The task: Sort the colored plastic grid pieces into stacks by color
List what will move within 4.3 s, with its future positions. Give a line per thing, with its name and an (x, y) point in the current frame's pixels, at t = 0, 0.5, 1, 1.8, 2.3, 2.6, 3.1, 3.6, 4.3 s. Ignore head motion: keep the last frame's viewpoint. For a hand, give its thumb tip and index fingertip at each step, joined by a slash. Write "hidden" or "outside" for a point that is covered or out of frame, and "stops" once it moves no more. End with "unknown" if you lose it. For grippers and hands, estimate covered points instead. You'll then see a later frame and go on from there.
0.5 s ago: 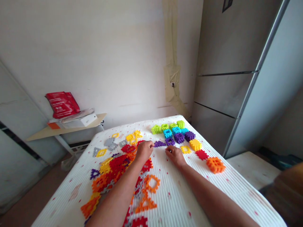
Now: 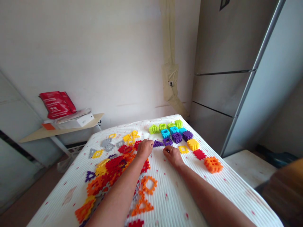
purple square grid piece: (90, 176) (90, 176) (90, 176) (90, 176) (91, 176) (90, 176) (85, 175) (85, 181) (132, 177)
left hand: (151, 145)/(154, 146) (151, 146)/(154, 146) (151, 146)/(153, 145) (89, 165)/(93, 162) (89, 181)/(92, 172) (88, 180)/(93, 175) (80, 179)/(85, 175) (86, 176)/(87, 167) (129, 177)/(129, 163)
right hand: (165, 151)/(164, 153) (165, 151)/(163, 153) (165, 151)/(163, 153) (165, 153)/(163, 155) (164, 153)/(164, 155) (164, 154)/(164, 155) (165, 153)/(164, 154) (164, 153)/(163, 154) (136, 178)/(136, 174)

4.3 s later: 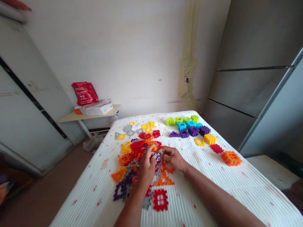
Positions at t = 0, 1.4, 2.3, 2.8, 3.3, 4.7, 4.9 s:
purple square grid piece: (159, 155) (180, 141) (184, 133) stops
purple square grid piece: (135, 140) (135, 140) (135, 140) (135, 140) hidden (157, 148) (160, 150)
left hand: (154, 156)/(153, 145) (148, 156)/(149, 148) (147, 155)/(148, 147) (132, 146)/(136, 143) (134, 138)/(131, 137) (153, 151)/(152, 147) (155, 153)/(155, 151)
right hand: (161, 157)/(159, 155) (178, 145)/(183, 141) (170, 136)/(175, 134) (164, 142)/(166, 145) (166, 141)/(166, 144) (167, 144)/(165, 148) (165, 146)/(164, 152)

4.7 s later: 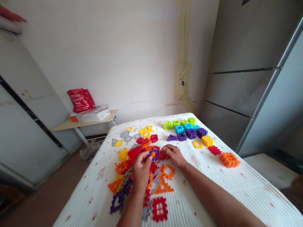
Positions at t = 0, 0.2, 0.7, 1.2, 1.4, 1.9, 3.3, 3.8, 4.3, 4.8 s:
purple square grid piece: (154, 154) (157, 155) (163, 156) (177, 151) (178, 151) (177, 148) (180, 135) stops
purple square grid piece: hidden hidden hidden hidden hidden hidden hidden hidden (143, 151) (141, 142)
left hand: (150, 157)/(149, 153) (152, 159)/(153, 157) (154, 160)/(157, 157) (153, 159)/(156, 158) (153, 159)/(156, 157) (153, 159)/(156, 157) (142, 156)/(144, 154) (138, 156)/(142, 155) (140, 154)/(142, 155) (142, 146)/(142, 145)
right hand: (164, 148)/(163, 153) (162, 150)/(162, 157) (167, 153)/(164, 149) (179, 145)/(174, 146) (180, 143)/(181, 143) (177, 149)/(180, 145) (175, 138)/(176, 140) (170, 146)/(171, 149) stops

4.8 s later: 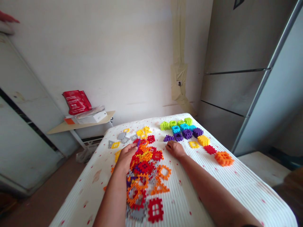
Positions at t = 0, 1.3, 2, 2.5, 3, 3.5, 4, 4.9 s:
purple square grid piece: (138, 143) (167, 148) (173, 149) (178, 135) stops
left hand: (138, 147)/(139, 146) (151, 157)/(150, 147) (149, 157)/(150, 148) (149, 157)/(150, 149) (149, 157)/(150, 149) (149, 157)/(149, 149) (113, 162)/(113, 158) (140, 171)/(137, 165)
right hand: (168, 146)/(168, 149) (171, 148)/(167, 145) (175, 152)/(176, 147) (176, 137)/(178, 135) (176, 137)/(179, 137) (176, 136)/(178, 136) (169, 147)/(170, 150) (169, 146)/(171, 149)

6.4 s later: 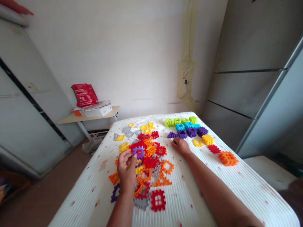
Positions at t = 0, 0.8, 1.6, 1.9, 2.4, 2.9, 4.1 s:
purple window grid piece: (139, 152) (152, 145) (162, 135) (192, 130) stops
left hand: (136, 154)/(131, 151) (150, 147)/(146, 149) (148, 148)/(145, 147) (149, 148)/(146, 147) (150, 149)/(147, 148) (130, 153)/(131, 151) (140, 157)/(142, 156)
right hand: (173, 143)/(174, 145) (163, 145)/(164, 140) (165, 140)/(165, 135) (190, 130)/(192, 128) (192, 131)/(194, 132) (176, 135)/(176, 137) (171, 142)/(171, 145)

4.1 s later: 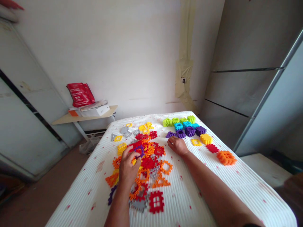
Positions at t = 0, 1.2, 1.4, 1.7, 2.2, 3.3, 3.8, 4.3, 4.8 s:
purple round-hole grid piece: (139, 151) (147, 155) (146, 154) (145, 154) (147, 148) (180, 132) stops
dark purple square grid piece: (112, 195) (112, 195) (112, 195) (112, 195) (112, 195) (112, 195) (112, 195) (112, 195) (120, 189)
left hand: (138, 158)/(140, 157) (143, 155)/(143, 157) (142, 154)/(141, 157) (140, 154)/(140, 158) (139, 153)/(139, 155) (139, 154)/(138, 153) (128, 156)/(128, 153) (109, 191)/(110, 195) (124, 188)/(123, 180)
right hand: (169, 142)/(169, 145) (149, 157)/(148, 149) (149, 162)/(146, 149) (148, 161)/(147, 149) (152, 152)/(151, 142) (179, 134)/(182, 133) (177, 133)/(179, 131) (169, 139)/(167, 139) (168, 140)/(167, 141)

